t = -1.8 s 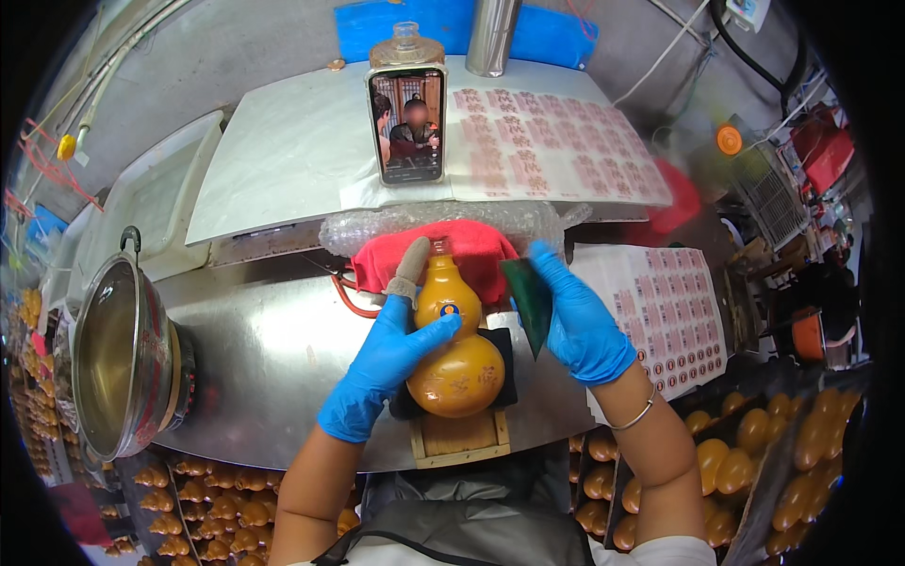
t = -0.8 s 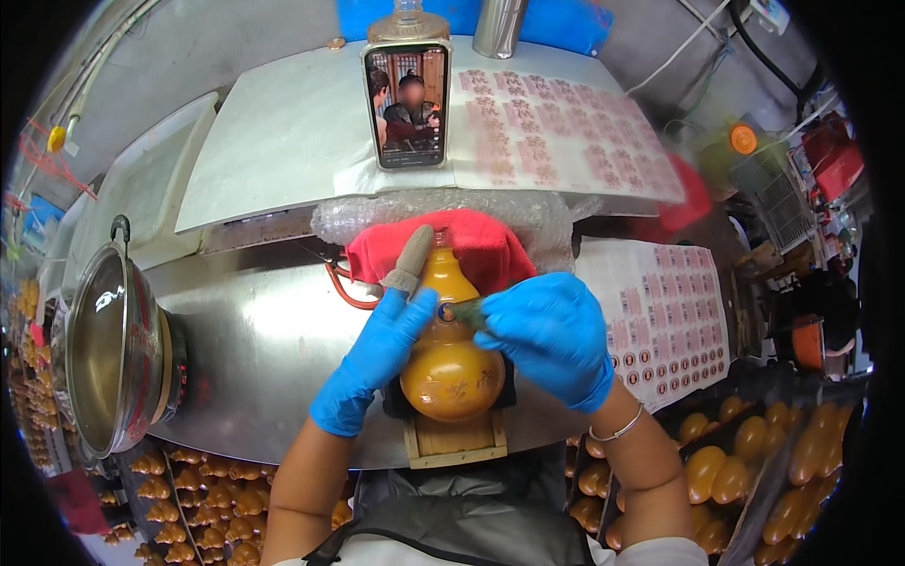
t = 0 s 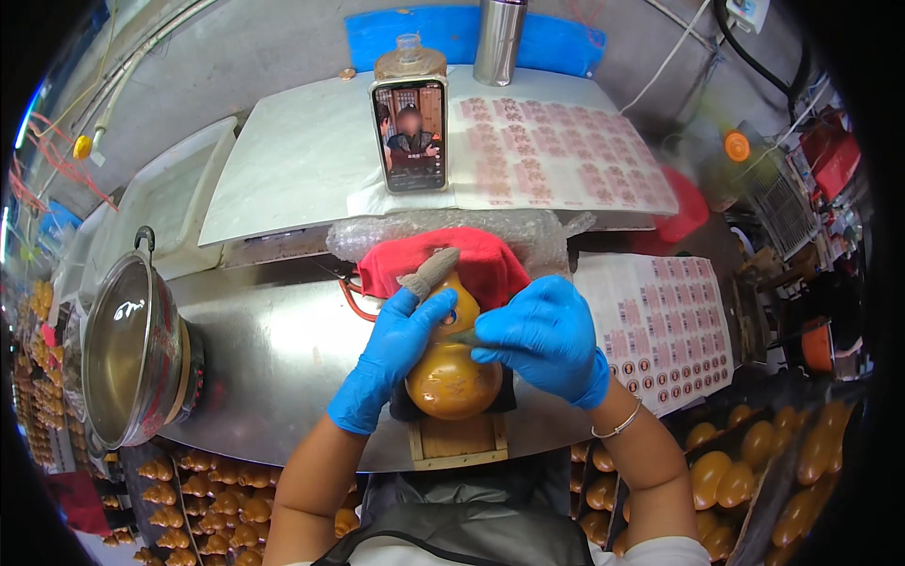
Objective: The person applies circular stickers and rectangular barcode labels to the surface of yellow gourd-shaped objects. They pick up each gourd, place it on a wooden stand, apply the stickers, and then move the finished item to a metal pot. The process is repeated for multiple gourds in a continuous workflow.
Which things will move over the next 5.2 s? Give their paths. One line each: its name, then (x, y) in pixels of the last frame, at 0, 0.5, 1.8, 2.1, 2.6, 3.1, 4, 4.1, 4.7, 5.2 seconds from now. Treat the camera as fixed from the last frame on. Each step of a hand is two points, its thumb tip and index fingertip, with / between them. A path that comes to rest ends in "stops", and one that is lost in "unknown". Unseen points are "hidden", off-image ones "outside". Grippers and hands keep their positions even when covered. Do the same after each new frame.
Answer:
dark green scraper card: (470, 338) (465, 293) (503, 330) (507, 320) (529, 331) (544, 347) (603, 421) (625, 397) (649, 313) (641, 290)
left hand: (450, 299)/(445, 270) (441, 319)/(427, 259) (438, 387)/(446, 322) (437, 374)/(442, 320) (409, 349)/(418, 307) (438, 391)/(408, 314) (449, 410)/(379, 350) (442, 412)/(381, 348) (446, 412)/(414, 353) (447, 412)/(407, 350)
right hand: (484, 348)/(489, 329) (459, 290)/(462, 271) (507, 320)/(511, 300) (506, 315)/(518, 300) (546, 316)/(544, 304) (580, 310)/(560, 314) (614, 366)/(609, 355) (639, 345)/(638, 327) (631, 278)/(629, 246) (618, 263)/(626, 259)

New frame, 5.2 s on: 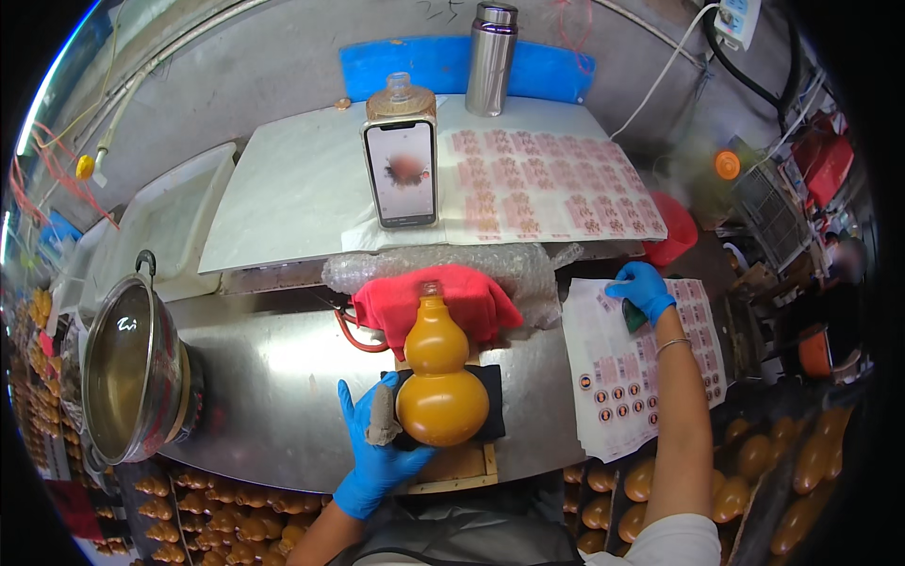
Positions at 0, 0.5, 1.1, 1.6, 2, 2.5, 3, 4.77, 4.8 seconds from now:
dark green scraper card: (633, 314) (612, 346) (512, 449) (504, 471) (496, 472) (492, 462) (491, 470) (504, 465) (507, 456)
rectangular barcode label: hidden (586, 311) (462, 428) (453, 427) (443, 430) (448, 424) (449, 420) (452, 434) (448, 435)
left hand: (440, 438)/(401, 380) (443, 433)/(394, 374) (455, 446)/(392, 361) (443, 407)/(384, 347) (435, 403)/(383, 342) (433, 392)/(379, 337) (437, 415)/(380, 344) stops
right hand: (610, 288)/(619, 284) (593, 307)/(592, 303) (459, 417)/(458, 402) (464, 425)/(488, 360) (456, 431)/(480, 361) (459, 397)/(472, 361) (465, 412)/(480, 358) (479, 405)/(480, 356) (489, 396)/(483, 355)

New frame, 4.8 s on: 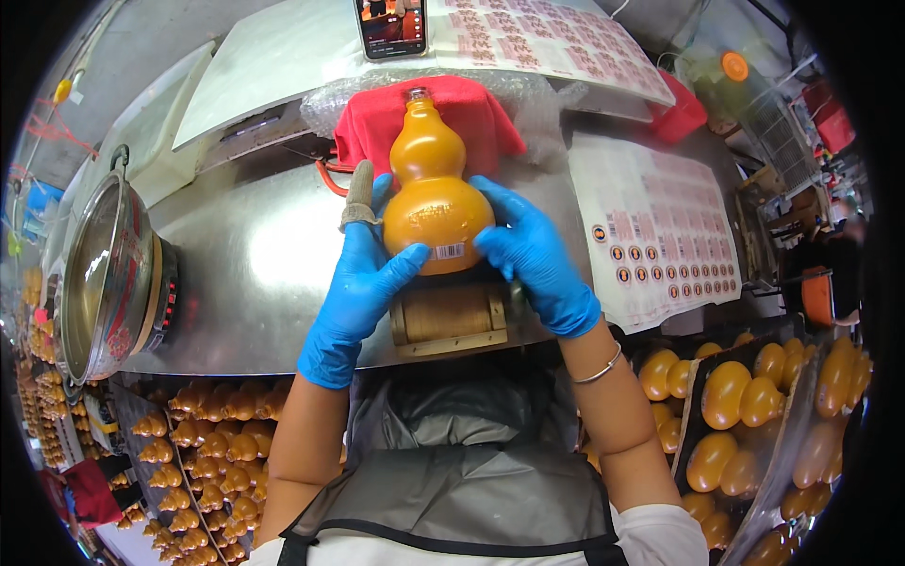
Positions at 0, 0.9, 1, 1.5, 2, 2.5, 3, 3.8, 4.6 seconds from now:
dark green scraper card: (516, 304) (478, 277) (524, 228) (491, 293) (500, 287) (477, 303) (504, 271) (444, 297) (507, 254)
left hand: (423, 245)/(365, 167) (418, 225)/(365, 164) (403, 212)/(360, 162) (417, 212)/(373, 165) (413, 189)/(372, 157) (406, 232)/(372, 193) (407, 263)/(370, 207) (422, 305)/(375, 237) (420, 300)/(390, 245)
right hand: (491, 218)/(481, 182) (502, 294)/(494, 279) (530, 221)/(535, 217) (455, 213)/(471, 195) (502, 197)/(483, 188) (465, 230)/(480, 187) (492, 174)/(474, 192) (451, 346)/(419, 329) (511, 251)/(525, 232)

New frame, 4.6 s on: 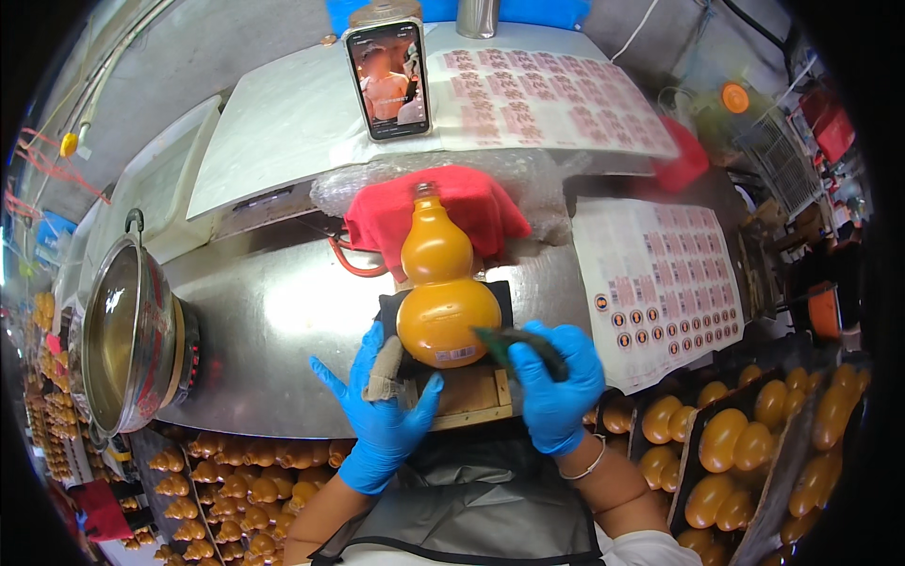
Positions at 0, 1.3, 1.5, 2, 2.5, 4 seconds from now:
yellow gourd-shaped bottle: (445, 290) (429, 292) (416, 291) hidden hidden hidden
dark green scraper card: (512, 348) (452, 233) (443, 233) hidden hidden (637, 309)
left hand: (434, 379)/(405, 333) (403, 362)/(416, 333) (422, 344)/(413, 300) (470, 329)/(391, 272) (486, 348)/(390, 284) (310, 487)/(306, 493)
right hand: (515, 345)/(528, 328) (409, 203)/(425, 189) (389, 214)/(412, 199) unknown

